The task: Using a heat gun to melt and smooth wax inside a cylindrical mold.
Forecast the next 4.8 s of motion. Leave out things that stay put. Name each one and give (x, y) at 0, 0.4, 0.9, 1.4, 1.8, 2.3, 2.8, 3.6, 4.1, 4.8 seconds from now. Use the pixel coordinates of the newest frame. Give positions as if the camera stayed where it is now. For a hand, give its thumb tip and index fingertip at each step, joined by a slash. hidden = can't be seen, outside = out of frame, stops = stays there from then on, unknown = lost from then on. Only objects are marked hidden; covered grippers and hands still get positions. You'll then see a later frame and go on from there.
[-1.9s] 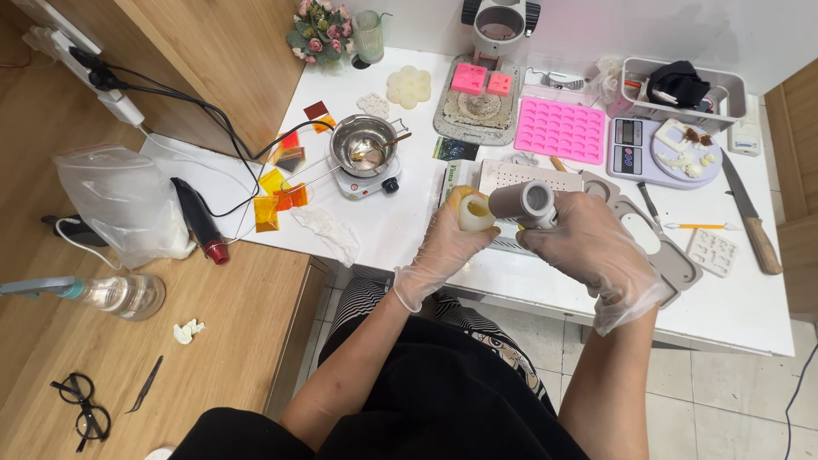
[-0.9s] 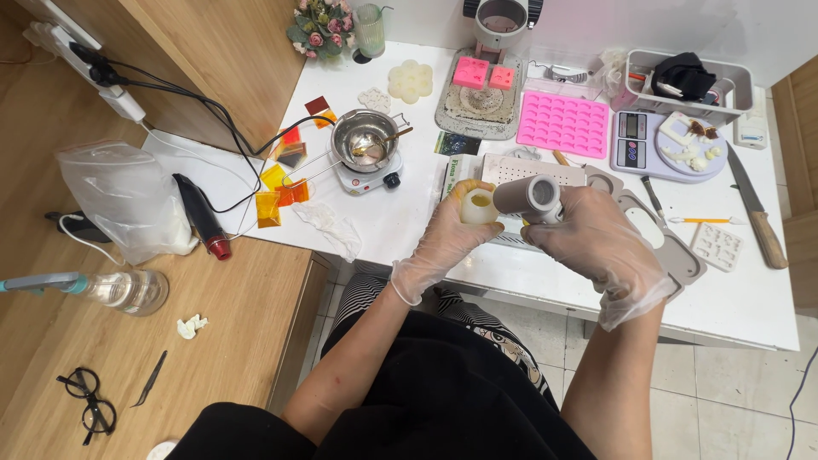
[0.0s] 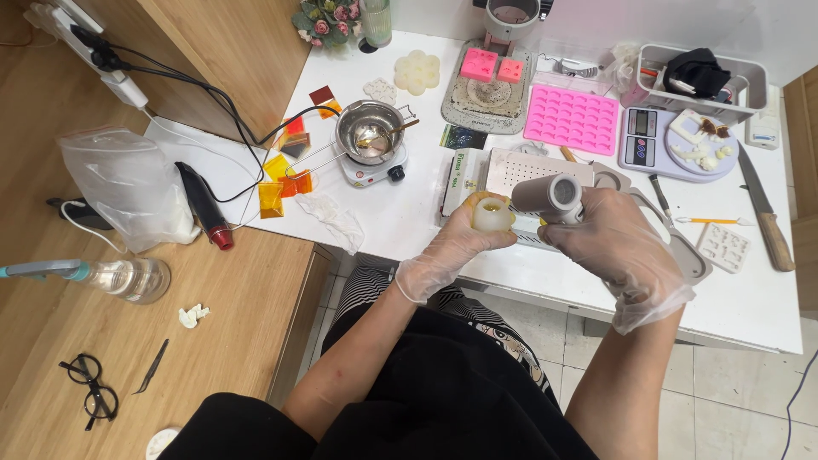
right hand: (550, 241)/(549, 218) (546, 245)/(547, 228) (552, 246)/(557, 235) (543, 248)/(546, 231) (542, 249)/(548, 233) (542, 249)/(552, 237) stops

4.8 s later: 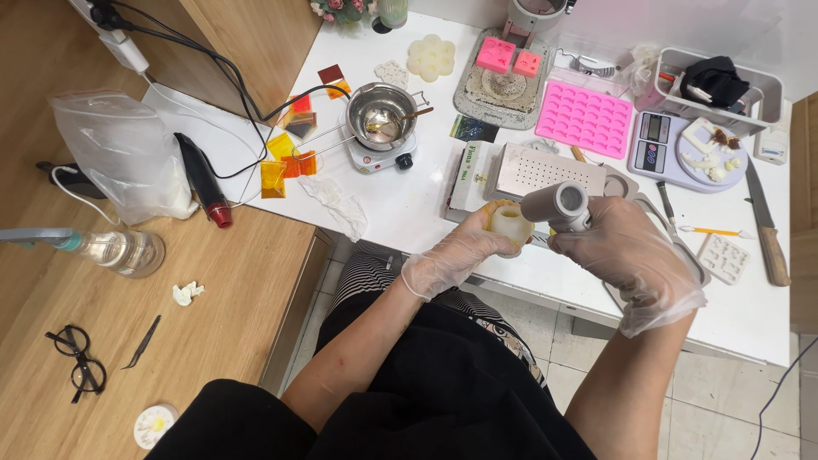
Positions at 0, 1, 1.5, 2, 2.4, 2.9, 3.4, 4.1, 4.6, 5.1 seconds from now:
translucent white cylindrical mold: (510, 224) (503, 218) (502, 221) (507, 222) (522, 234) (520, 228) (522, 222) (521, 205) (521, 192) (523, 192)
grey heat gun: (559, 204) (568, 202) (571, 215) (572, 253) (584, 239) (578, 231) (572, 215) (581, 208) (588, 206) (584, 214)
left hand: (512, 250)/(523, 205) (507, 245)/(518, 206) (508, 255)/(514, 204) (513, 253)/(520, 207) (532, 267)/(530, 217) (534, 259)/(529, 209) (529, 251)/(534, 202) (530, 230)/(530, 177) (520, 209)/(532, 166) (519, 211)/(530, 163)
right hand: (554, 250)/(564, 240) (571, 250)/(566, 232) (561, 252)/(561, 234) (569, 290)/(562, 265) (587, 273)/(584, 254) (589, 268)/(581, 244) (587, 256)/(579, 229) (592, 247)/(589, 229) (592, 246)/(596, 223) (590, 253)/(593, 232)

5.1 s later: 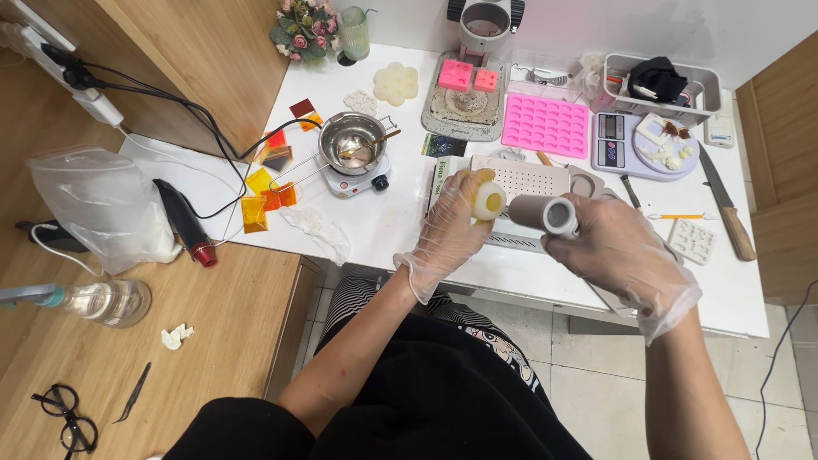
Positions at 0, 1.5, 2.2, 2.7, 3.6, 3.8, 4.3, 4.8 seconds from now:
translucent white cylindrical mold: (488, 201) (489, 216) stops
grey heat gun: (546, 215) (543, 201) (528, 209) (533, 203) (527, 207) (527, 208) (525, 207) (534, 204)
left hand: (487, 219)/(490, 173) (505, 239)/(500, 197) (507, 246)/(497, 201) stops
right hand: (556, 250)/(556, 230) (551, 238)/(546, 210) (528, 244)/(533, 232) (540, 237)/(544, 229) (527, 241)/(534, 236) (526, 242)/(532, 237) (526, 243)/(531, 235) (533, 239)/(538, 231)

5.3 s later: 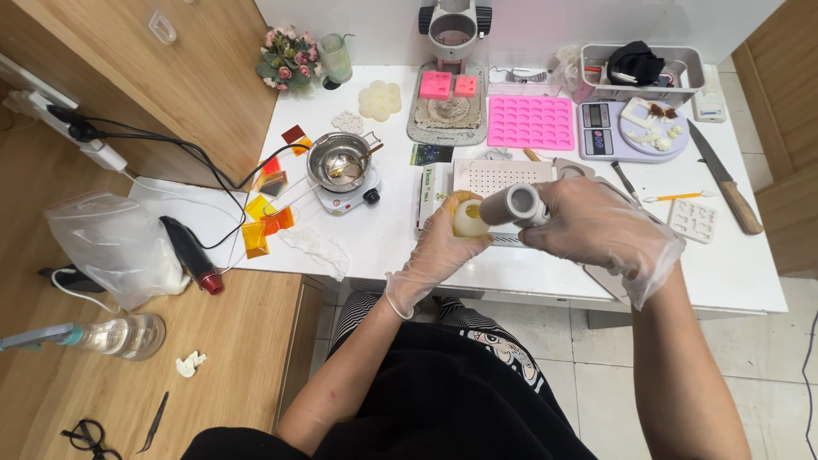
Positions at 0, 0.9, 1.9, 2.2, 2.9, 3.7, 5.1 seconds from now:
grey heat gun: (514, 204) (509, 201) (518, 192) (520, 196) (523, 200) (500, 214) (522, 200)
right hand: (521, 240)/(524, 229) (529, 240)/(516, 217) (539, 230)/(527, 209) (543, 234)/(500, 204) (545, 237)/(521, 213) (510, 249)/(515, 241) (533, 238)/(526, 218)

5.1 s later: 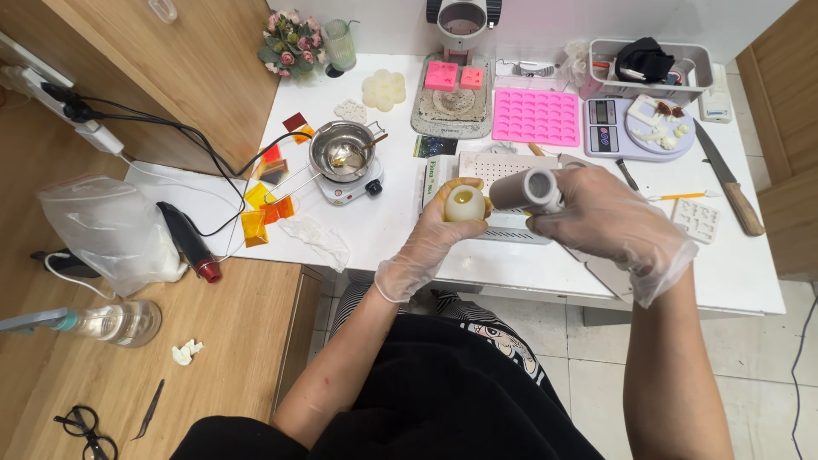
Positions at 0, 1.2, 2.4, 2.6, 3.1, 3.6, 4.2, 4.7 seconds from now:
translucent white cylindrical mold: (464, 204) (471, 212) (466, 211) (466, 203) (472, 209) (475, 225) (478, 222) (476, 208)
left hand: (484, 230)/(481, 180) (478, 234)/(480, 195) (483, 239)/(483, 187) (474, 218)/(480, 176) (476, 230)/(479, 182) (486, 252)/(489, 211) (486, 255)/(493, 197) (488, 229)/(486, 173)
right hand: (537, 230)/(531, 209) (535, 233)/(505, 204) (540, 235)/(513, 205) (540, 230)/(508, 200) (540, 237)/(511, 206) (543, 240)/(512, 210) (543, 241)/(535, 221) (545, 236)/(519, 203)

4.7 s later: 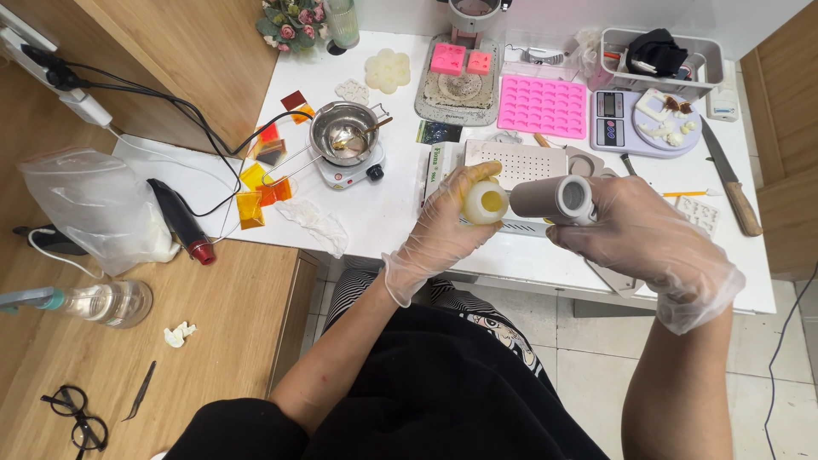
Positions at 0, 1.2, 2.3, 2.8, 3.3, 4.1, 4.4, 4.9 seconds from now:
translucent white cylindrical mold: (486, 202) (491, 211) (495, 213) (493, 211) (504, 216) (497, 223) (496, 220) (503, 226)
left hand: (497, 224)/(499, 167) (503, 245)/(500, 185) (507, 249)/(505, 178) (517, 244)/(508, 189) (516, 248)/(518, 199) (517, 255)/(514, 204) (499, 249)/(514, 199) (511, 259)/(508, 210)
right hand: (558, 235)/(532, 200) (557, 234)/(543, 210) (560, 235)/(538, 202) (560, 236)/(553, 210) (560, 237)/(561, 214) stops

